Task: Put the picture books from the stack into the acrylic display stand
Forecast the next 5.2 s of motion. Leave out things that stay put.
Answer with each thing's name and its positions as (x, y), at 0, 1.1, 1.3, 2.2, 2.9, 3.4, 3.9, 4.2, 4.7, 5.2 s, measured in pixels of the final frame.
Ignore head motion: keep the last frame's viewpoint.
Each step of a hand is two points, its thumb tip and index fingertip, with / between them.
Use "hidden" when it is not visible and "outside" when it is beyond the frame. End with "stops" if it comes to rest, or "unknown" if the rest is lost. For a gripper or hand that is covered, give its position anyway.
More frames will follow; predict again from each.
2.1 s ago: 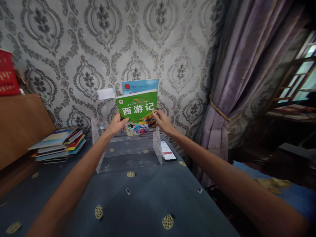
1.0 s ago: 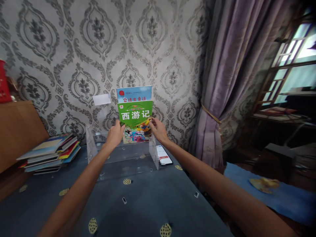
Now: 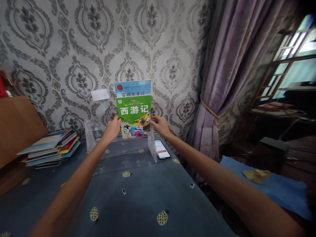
blue little carp picture book: (43, 142) (43, 142) (43, 142) (43, 142) (43, 142) (43, 142) (43, 142) (43, 142) (42, 142) (36, 150)
left hand: (120, 120)/(121, 121) (119, 120)/(121, 124) (119, 119)/(121, 123) (119, 120)/(121, 124) (117, 121)/(118, 121) outside/(187, 228) (112, 204)/(124, 206) (47, 154)/(47, 147) (46, 148)/(54, 141) (49, 155)/(51, 148)
right hand: (150, 121)/(149, 119) (149, 117)/(149, 116) (149, 114)/(147, 118) (150, 119)/(148, 119) (154, 121)/(152, 121) (161, 179)/(157, 178) (104, 214)/(101, 213) (102, 211)/(101, 215) unknown

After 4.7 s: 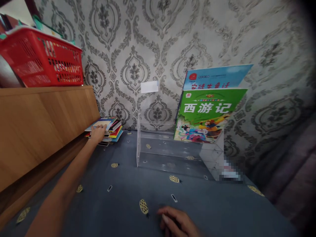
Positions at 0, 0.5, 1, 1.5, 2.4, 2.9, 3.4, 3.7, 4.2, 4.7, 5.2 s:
blue little carp picture book: (100, 125) (97, 131) (96, 148) (112, 180) (118, 185) (131, 200) (159, 221) outside outside outside outside
left hand: (102, 131)/(107, 126) (105, 137)/(105, 132) (109, 155)/(110, 153) (131, 185)/(128, 184) (111, 168)/(110, 164) (121, 182)/(115, 178) (142, 197)/(132, 194) (162, 206)/(153, 203) (198, 214)/(213, 215) (210, 214)/(216, 216) (210, 213)/(215, 214)

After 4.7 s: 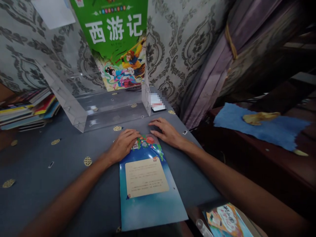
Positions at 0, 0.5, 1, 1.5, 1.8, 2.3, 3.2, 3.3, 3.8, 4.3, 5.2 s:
blue little carp picture book: (147, 178) (146, 178) (148, 178) (145, 171) (145, 171) (144, 172) (146, 174) stops
left hand: (137, 139)/(142, 138) (136, 138)/(141, 137) (171, 203)/(170, 167) (169, 190)/(174, 179) (169, 189)/(174, 179) (173, 212)/(174, 183) (183, 233)/(177, 180) (179, 214)/(178, 176) (177, 193)/(173, 173) (169, 185)/(169, 172) (167, 182)/(170, 173)
right hand: (150, 131)/(147, 126) (150, 131)/(147, 126) (151, 131)/(148, 126) (153, 130)/(149, 128) (153, 130)/(149, 128) (152, 129)/(149, 129) (157, 121)/(153, 126) (160, 118)/(154, 123) (159, 120)/(153, 123) (157, 122)/(151, 127) (153, 129)/(148, 127)

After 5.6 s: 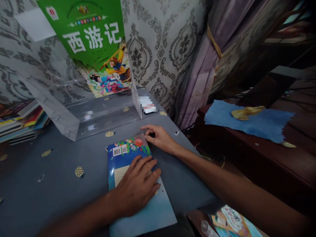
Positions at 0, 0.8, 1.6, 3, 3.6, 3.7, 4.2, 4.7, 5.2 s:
blue little carp picture book: (136, 179) (136, 181) (131, 178) (104, 159) (104, 159) (104, 159) (104, 160) (103, 160) (107, 164)
left hand: (159, 184)/(161, 171) (160, 185)/(160, 170) (160, 193)/(155, 182) (139, 164)/(143, 151) (138, 164)/(142, 154) (138, 164)/(142, 154) (136, 165)/(140, 156) (131, 171)/(135, 163) (92, 151)/(96, 145)
right hand: (145, 137)/(138, 130) (141, 139)/(137, 140) (143, 137)/(139, 137) (138, 142)/(132, 140) (138, 145)/(132, 144) (138, 145)/(131, 144) (138, 146)/(131, 145) (138, 149)/(134, 149) (136, 156)/(137, 157)

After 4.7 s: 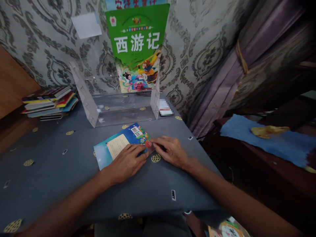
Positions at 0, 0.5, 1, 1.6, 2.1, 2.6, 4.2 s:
blue little carp picture book: (122, 147) (124, 152) (124, 152) (123, 157) (129, 174) (132, 177) (137, 132)
left hand: (146, 161)/(150, 156) (112, 138)/(115, 134) (112, 137)/(115, 135) (112, 138)/(114, 137) (119, 147)/(120, 144) (97, 194)/(116, 174) unknown
right hand: (154, 144)/(149, 144) (152, 149)/(151, 151) (151, 150)/(151, 152) (151, 151)/(150, 152) (152, 154)/(149, 150) (155, 159)/(147, 150) (156, 149)/(149, 148)

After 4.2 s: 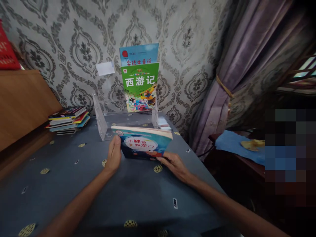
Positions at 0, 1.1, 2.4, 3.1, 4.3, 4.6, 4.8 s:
blue little carp picture book: (141, 143) (143, 161) (141, 163) (142, 163) (143, 163) (141, 160) (142, 159)
right hand: (157, 157)/(151, 158) (154, 167)/(155, 175) (158, 174)/(164, 175) (154, 151)/(152, 151) (149, 146)/(145, 141) stops

